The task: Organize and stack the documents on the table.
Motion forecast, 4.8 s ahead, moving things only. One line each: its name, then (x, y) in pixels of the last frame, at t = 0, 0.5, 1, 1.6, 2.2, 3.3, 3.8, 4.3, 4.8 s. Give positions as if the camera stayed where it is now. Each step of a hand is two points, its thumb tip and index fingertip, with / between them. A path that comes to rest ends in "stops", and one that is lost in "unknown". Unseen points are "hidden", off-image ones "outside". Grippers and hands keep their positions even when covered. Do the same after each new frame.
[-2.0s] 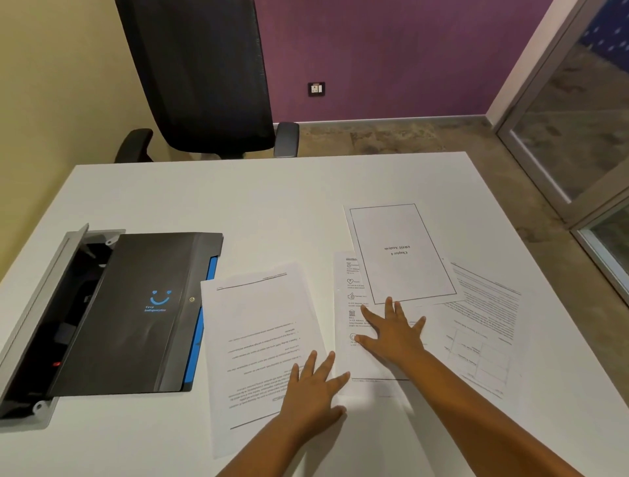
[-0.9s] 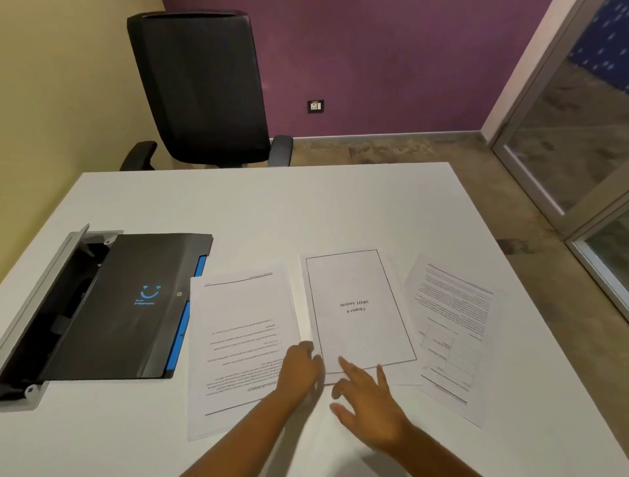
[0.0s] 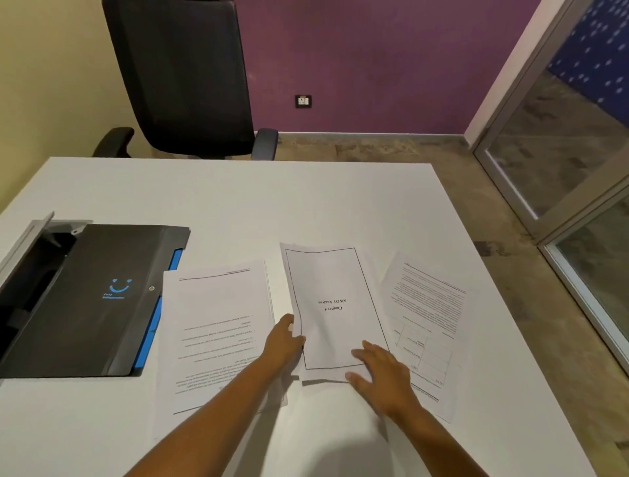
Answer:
bordered chapter title page: (334, 310) (315, 337) (313, 281) (324, 316) (248, 331) (236, 314) (257, 302) (267, 303) (287, 311)
left hand: (303, 338)/(300, 325) (263, 374)/(265, 352) (268, 340)/(274, 321) (287, 328)/(283, 306) (199, 345)/(184, 337) (194, 355)/(199, 342) (221, 319)/(207, 291) (228, 344)/(232, 327) (237, 360)/(238, 365)
right hand: (345, 371)/(352, 346) (364, 352)/(369, 335) (365, 319)/(365, 300) (356, 326)/(363, 318) (302, 330)/(305, 306) (291, 332)/(296, 306) (297, 316)/(295, 302) (305, 325)/(306, 333) (328, 329)/(339, 321)

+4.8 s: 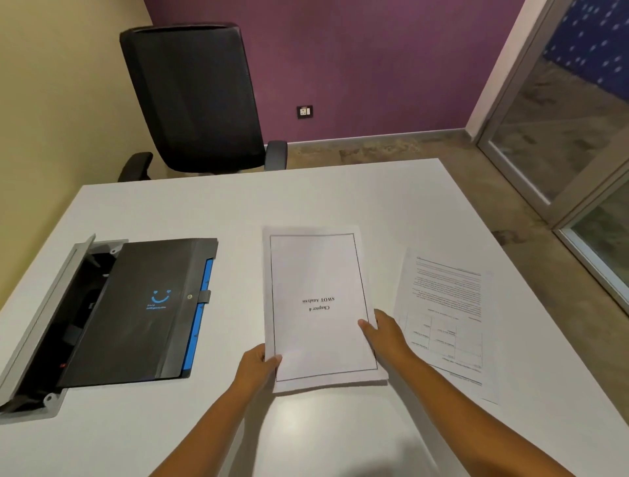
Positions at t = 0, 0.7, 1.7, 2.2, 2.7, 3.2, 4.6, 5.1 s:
bordered chapter title page: (319, 306) (321, 334) hidden hidden hidden hidden hidden hidden
printed sheet with text and table: (445, 318) (442, 318) (314, 321) (312, 268) (317, 293) (320, 294) (329, 304) (410, 305)
left hand: (277, 355)/(280, 360) (280, 376)/(280, 378) (281, 362)/(282, 351) (282, 321)/(277, 304) (294, 291)/(279, 268) (246, 259)/(265, 246) (291, 322)/(288, 323) (229, 331)/(231, 333)
right hand: (360, 320)/(369, 312) (399, 351)/(411, 327) (348, 348)/(362, 321) (373, 305)/(369, 294) (350, 298)/(355, 277) (388, 244)/(376, 239) (370, 318)/(371, 305) (444, 325)/(452, 316)

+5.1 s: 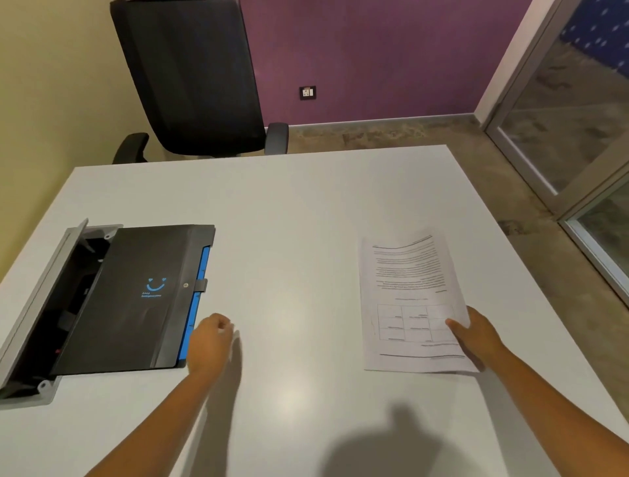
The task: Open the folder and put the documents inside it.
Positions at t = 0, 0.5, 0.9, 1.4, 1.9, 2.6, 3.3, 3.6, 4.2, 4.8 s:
black and blue folder: (136, 297) (139, 295) (175, 306) (237, 343) (228, 341) (261, 341) (278, 344) (280, 344) (280, 341) (281, 336)
left hand: (226, 321)/(227, 323) (196, 337)/(172, 314) (232, 347)/(219, 323) (288, 365)/(276, 346) (292, 360)/(261, 330) (284, 342)/(284, 304) (284, 334)/(284, 297) (287, 333)/(286, 296) (287, 330)/(286, 295) (286, 326)/(287, 293)
right hand: (446, 320)/(454, 311) (442, 324)/(467, 304) (404, 326)/(414, 301) (403, 329)/(402, 305) (374, 328)/(372, 307) (314, 331)/(311, 300) (398, 335)/(401, 319) (436, 346)/(473, 347) (424, 342)/(457, 349) (442, 348)/(453, 350)

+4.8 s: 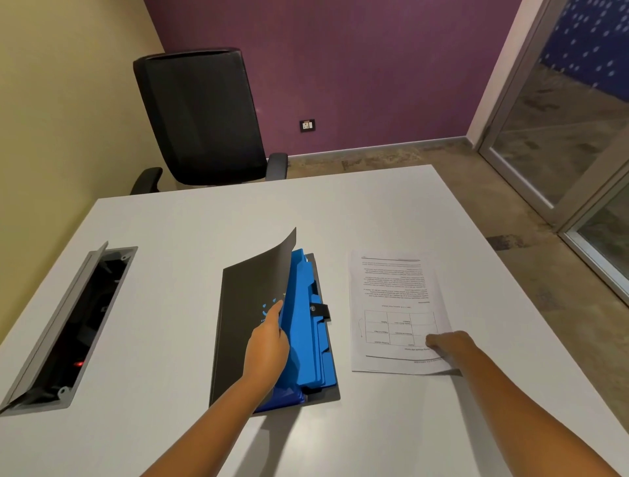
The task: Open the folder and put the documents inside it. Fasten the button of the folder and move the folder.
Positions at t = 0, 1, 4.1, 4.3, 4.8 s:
black and blue folder: (270, 329) (268, 323) (311, 343) (301, 342) (299, 340)
printed sheet with text and table: (400, 310) (364, 268) (352, 361) (343, 364) hidden
left hand: (279, 326)/(280, 296) (279, 319)/(280, 290) (341, 345)/(333, 310) (337, 346)/(329, 313) (343, 352)/(332, 323)
right hand: (428, 348)/(439, 349) (405, 320)/(409, 293) (342, 318)/(362, 303) (362, 304)/(360, 312) (352, 346)/(354, 321)

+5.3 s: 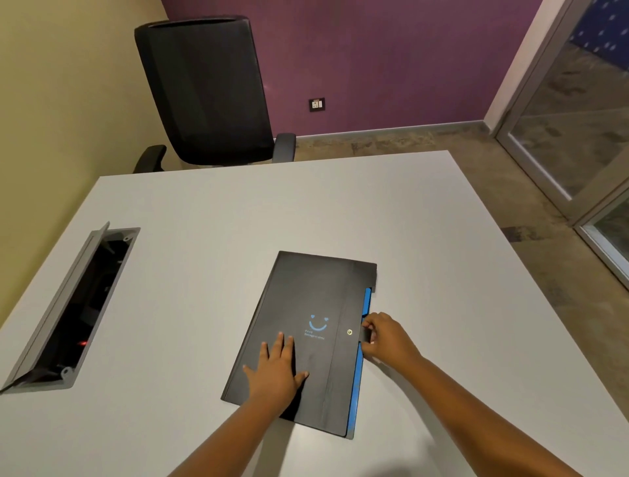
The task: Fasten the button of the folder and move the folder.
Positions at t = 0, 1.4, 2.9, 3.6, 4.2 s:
black and blue folder: (304, 336) (302, 334) (299, 333) (300, 333) (245, 298)
left hand: (308, 368)/(290, 332) (302, 378)/(283, 334) (293, 384)/(284, 338) (234, 367)/(224, 364) (196, 341)/(204, 347)
right hand: (362, 345)/(362, 327) (360, 357)/(354, 320) (363, 352)/(348, 320) (367, 372)/(362, 377) (287, 315)/(296, 312)

